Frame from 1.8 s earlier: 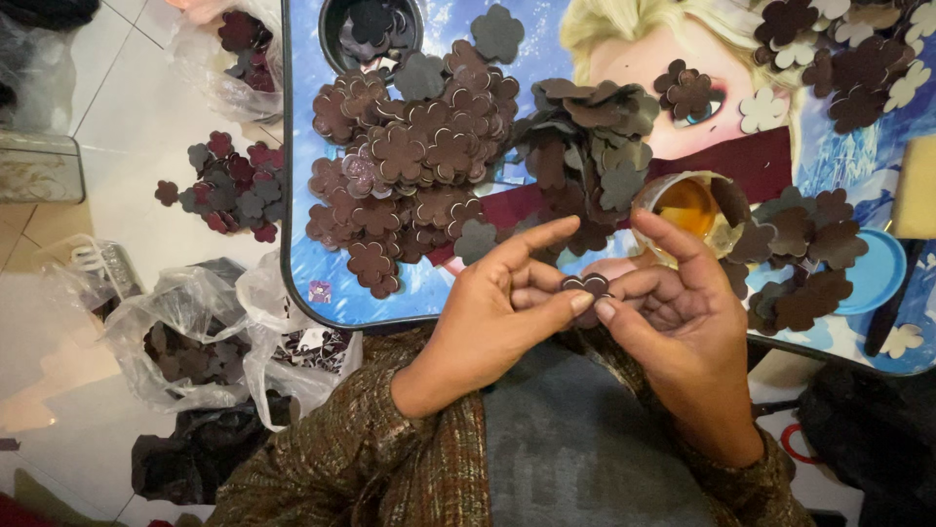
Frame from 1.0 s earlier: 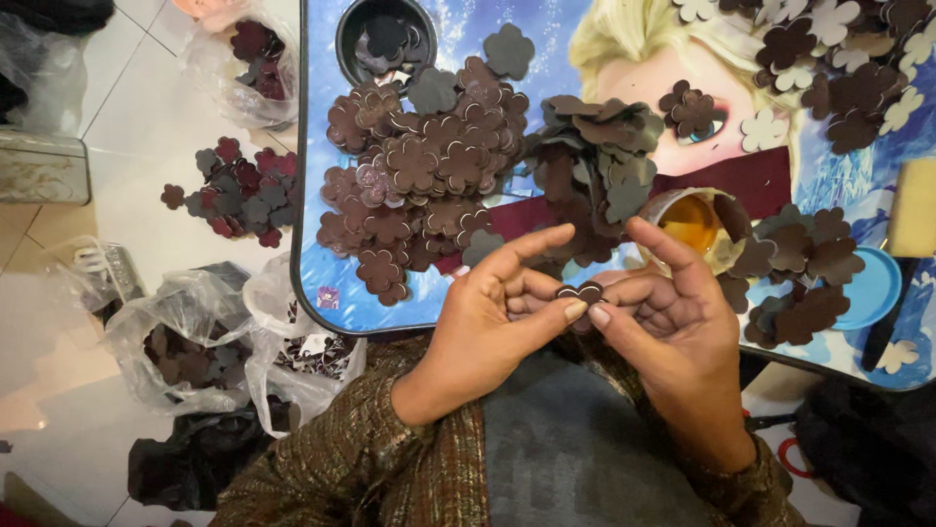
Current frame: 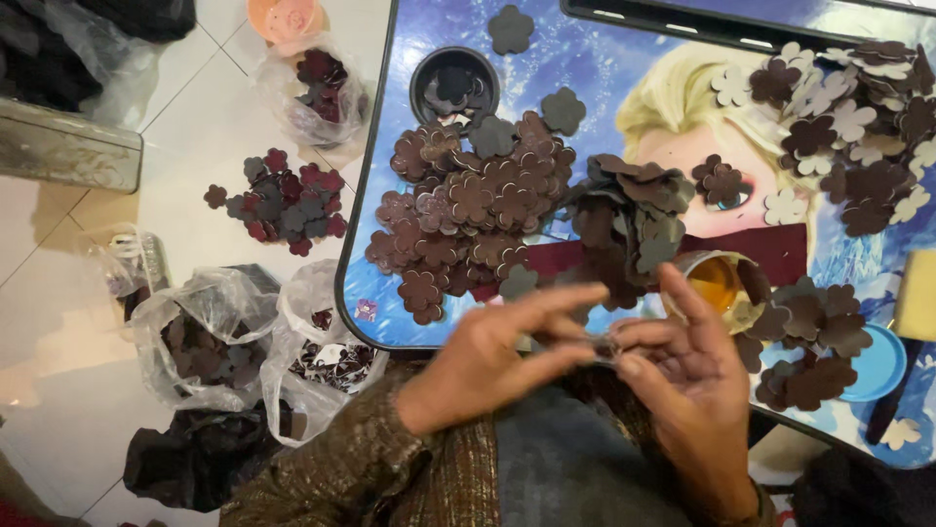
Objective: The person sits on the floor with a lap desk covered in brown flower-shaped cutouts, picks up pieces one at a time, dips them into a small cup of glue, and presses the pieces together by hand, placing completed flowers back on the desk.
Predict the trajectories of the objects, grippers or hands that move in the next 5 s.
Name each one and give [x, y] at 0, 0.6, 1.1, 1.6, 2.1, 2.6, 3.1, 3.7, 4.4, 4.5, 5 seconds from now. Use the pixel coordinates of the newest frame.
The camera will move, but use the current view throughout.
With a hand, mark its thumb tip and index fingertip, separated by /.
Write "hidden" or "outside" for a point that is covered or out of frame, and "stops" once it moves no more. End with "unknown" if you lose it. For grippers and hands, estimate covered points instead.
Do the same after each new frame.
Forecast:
layered brown flower cutout: [601, 348] [517, 239] [446, 147] stops
small brown flower cutout with white back: [722, 183] [722, 183] [722, 183] [691, 227] [663, 267] [637, 304] [633, 334] [635, 339] [621, 371] [617, 388] [613, 393]
left hand: [580, 351]/[592, 282] [431, 143]/[417, 86] [639, 250]/[686, 207] [679, 207]/[691, 197] [724, 186]/[736, 158] [622, 287]/[620, 206] [636, 329]/[638, 238] [626, 326]/[620, 235] [612, 354]/[614, 282] [610, 365]/[610, 320] [597, 372]/[590, 342]
right hand: [628, 359]/[669, 275] [713, 324]/[746, 303] [750, 306]/[794, 280] [655, 323]/[694, 288] [676, 347]/[717, 322] [670, 375]/[690, 354] [680, 379]/[657, 343] [670, 375]/[650, 340] [683, 374]/[721, 360] [649, 390]/[711, 361] [634, 407]/[707, 357]

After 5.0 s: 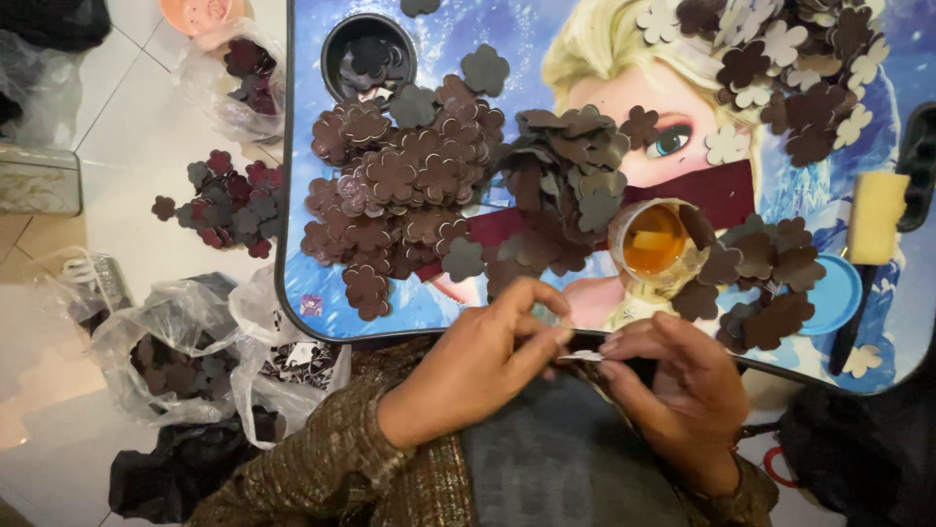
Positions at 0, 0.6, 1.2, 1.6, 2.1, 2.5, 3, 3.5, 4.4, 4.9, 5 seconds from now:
small brown flower cutout with white back: [582, 356] [595, 334] [566, 340] [570, 340] [565, 341] [571, 344] [566, 341] [576, 359] [583, 334] stops
larger brown flower cutout: hidden hidden hidden hidden [532, 263] [539, 272] [547, 282] [556, 293] [581, 330] stops
left hand: [561, 337]/[552, 308] [538, 255]/[538, 238] [518, 251]/[508, 241] [509, 263]/[515, 242] [521, 320]/[508, 305] [533, 281]/[541, 239] [513, 277]/[519, 254] [535, 295]/[535, 268] [554, 328]/[576, 281] [560, 339]/[569, 274] [564, 345]/[567, 273]
right hand: [606, 366]/[667, 307] [620, 349]/[674, 301] [586, 357]/[616, 294] [591, 353]/[621, 291] [587, 354]/[612, 295] [591, 355]/[615, 295] [587, 350]/[610, 291] [599, 367]/[641, 282] [613, 340]/[651, 251] [604, 336]/[649, 248] [602, 335]/[647, 249]

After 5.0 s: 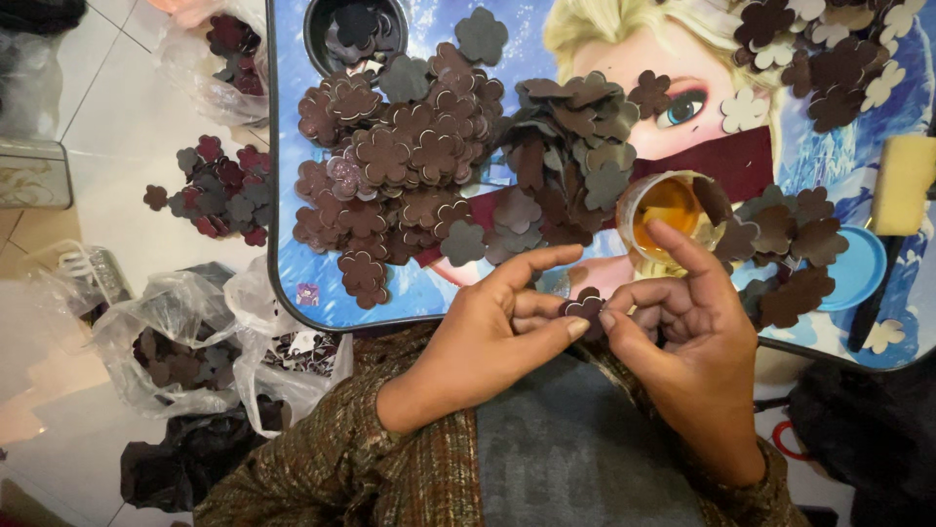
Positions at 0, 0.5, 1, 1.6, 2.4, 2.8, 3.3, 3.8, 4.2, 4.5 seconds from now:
small brown flower cutout with white back: [586, 315] [584, 315] [588, 318] [586, 318] hidden hidden [351, 101] stops
larger brown flower cutout: [586, 310] [584, 312] [588, 316] [586, 316] hidden hidden [351, 101] stops
small brown flower cutout with white back: hidden hidden hidden hidden hidden hidden [729, 124] [629, 276] [595, 286] [571, 274]
left hand: [572, 329]/[573, 254] [567, 324]/[569, 249] [572, 323]/[566, 246] [574, 329]/[572, 244] [502, 214]/[493, 139] [438, 112]/[410, 29] [499, 209]/[490, 154] [611, 306]/[615, 227] [579, 287]/[590, 263] [558, 273]/[568, 251]
right hand: [611, 317]/[657, 226] [622, 323]/[660, 234] [611, 326]/[648, 236] [601, 325]/[639, 237] [640, 310]/[702, 222] [743, 238]/[813, 179] [726, 129]/[757, 35] [638, 306]/[698, 201] [640, 282]/[694, 219] [619, 266]/[657, 224]

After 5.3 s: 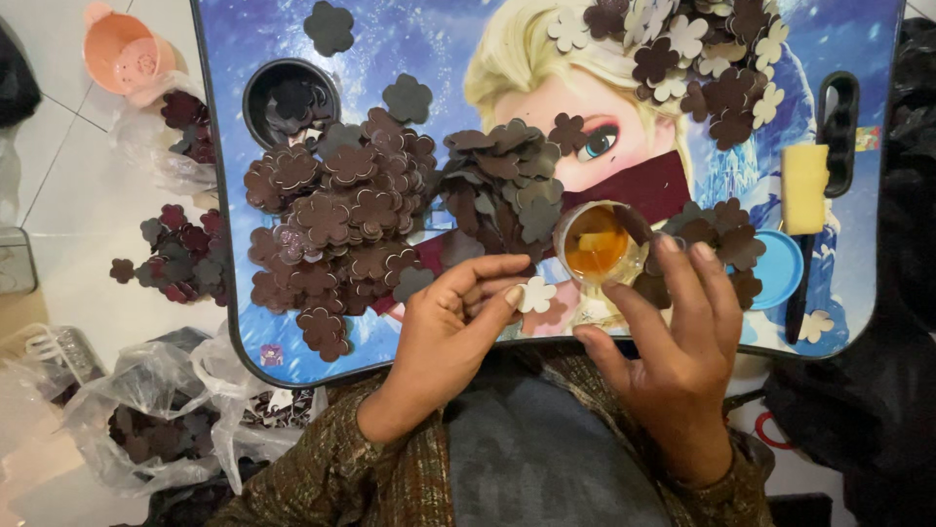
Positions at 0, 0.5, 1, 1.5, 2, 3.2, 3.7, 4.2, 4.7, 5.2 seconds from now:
small brown flower cutout with white back: [535, 296] [550, 313] [550, 318] [550, 329] [538, 360] [583, 357] [563, 351] [551, 345] [551, 338] [546, 337]
larger brown flower cutout: hidden hidden hidden hidden [478, 247] [543, 318] [555, 337] [555, 340] [555, 334] [550, 334]
left hand: [515, 296]/[524, 263] [526, 305]/[535, 258] [531, 308]/[539, 260] [532, 312]/[541, 264] [528, 339]/[543, 307] [528, 313]/[517, 295] [527, 334]/[542, 278] [525, 338]/[546, 280] [537, 343]/[540, 276] [535, 339]/[531, 269]
right hand: [581, 322]/[616, 286] [591, 354]/[582, 322] [594, 346]/[557, 321] [603, 339]/[613, 322] [562, 361]/[593, 330] [616, 354]/[645, 288] [599, 346]/[614, 277] [588, 342]/[601, 273] [582, 341]/[600, 271] [599, 332]/[615, 266]

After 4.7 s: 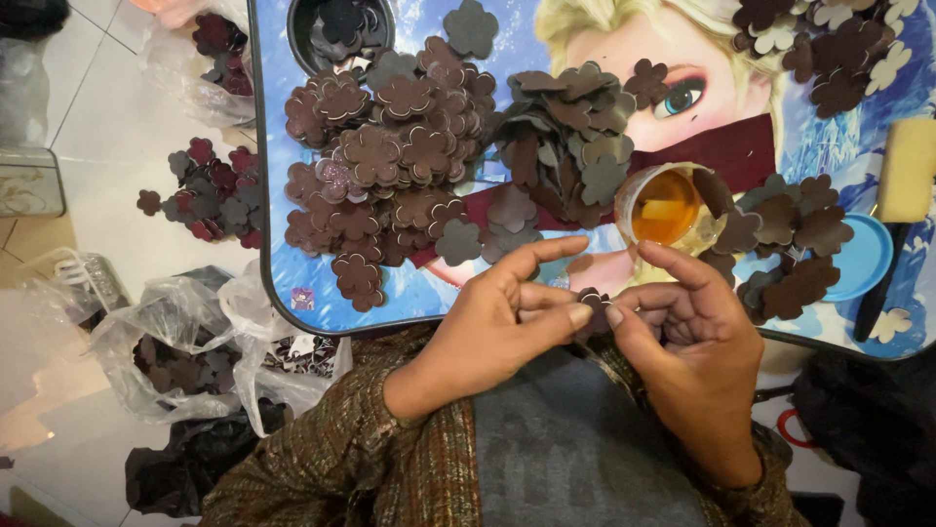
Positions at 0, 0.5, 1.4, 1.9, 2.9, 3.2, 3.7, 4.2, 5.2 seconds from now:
small brown flower cutout with white back: [594, 310] [589, 309] [589, 314] [599, 307] [604, 321] [524, 261] [363, 137] stops
larger brown flower cutout: [592, 307] [587, 306] [587, 312] [598, 305] [606, 318] [529, 261] [363, 137] stops
left hand: [574, 315]/[582, 245] [571, 310]/[573, 237] [574, 304]/[571, 235] [587, 325]/[582, 232] [593, 339]/[600, 248] [478, 228]/[430, 132] [282, 136]/[210, 72] [568, 242]/[594, 190] [587, 214]/[598, 165]
right hand: [619, 317]/[648, 246] [640, 309]/[666, 241] [615, 314]/[639, 242] [618, 314]/[651, 244] [631, 312]/[673, 222] [628, 311]/[707, 203] [724, 255]/[769, 213] [641, 248]/[671, 211] [621, 256]/[661, 221]

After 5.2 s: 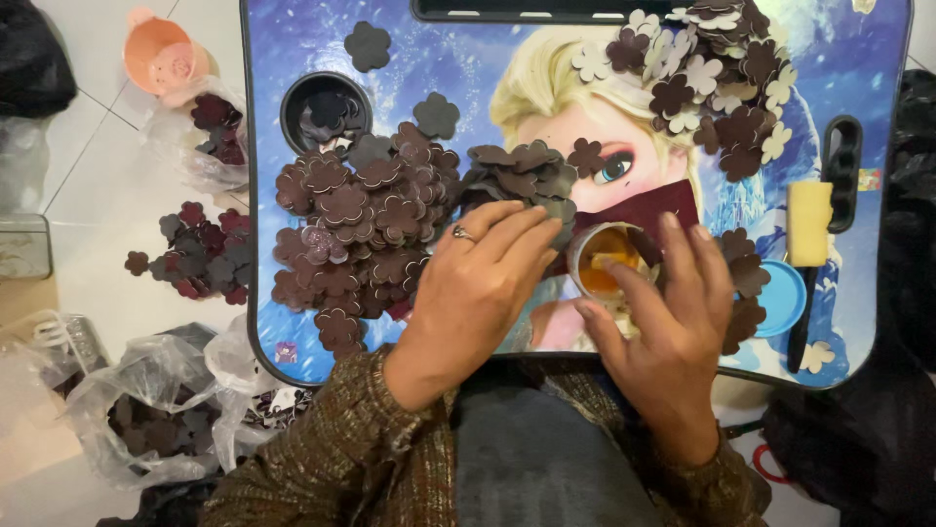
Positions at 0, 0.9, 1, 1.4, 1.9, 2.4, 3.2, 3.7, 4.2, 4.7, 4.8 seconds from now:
small brown flower cutout with white back: [585, 157] hidden hidden hidden [561, 320] [558, 342] [553, 364] [540, 389] [565, 364] stops
larger brown flower cutout: [471, 326] [471, 326] [471, 326] [471, 326] [471, 326] [471, 326] [471, 326] [471, 326] [471, 326] [460, 334] [491, 322]
left hand: [547, 264]/[552, 222] [601, 195]/[618, 162] [587, 183]/[591, 173] [614, 161]/[617, 125] [538, 308]/[521, 234] [540, 332]/[527, 254] [529, 347]/[523, 276] [524, 375]/[523, 347] [483, 335]/[476, 317] [480, 340]/[473, 326] [478, 333]/[479, 324]
right hand: [583, 301]/[614, 268] [736, 372]/[695, 312] [762, 374]/[704, 313] [751, 360]/[693, 312] [626, 367]/[603, 346] [597, 363]/[565, 341] [596, 367]/[604, 347] [564, 388]/[593, 347] [592, 371]/[622, 330] [588, 369]/[616, 325] [589, 369]/[618, 322]

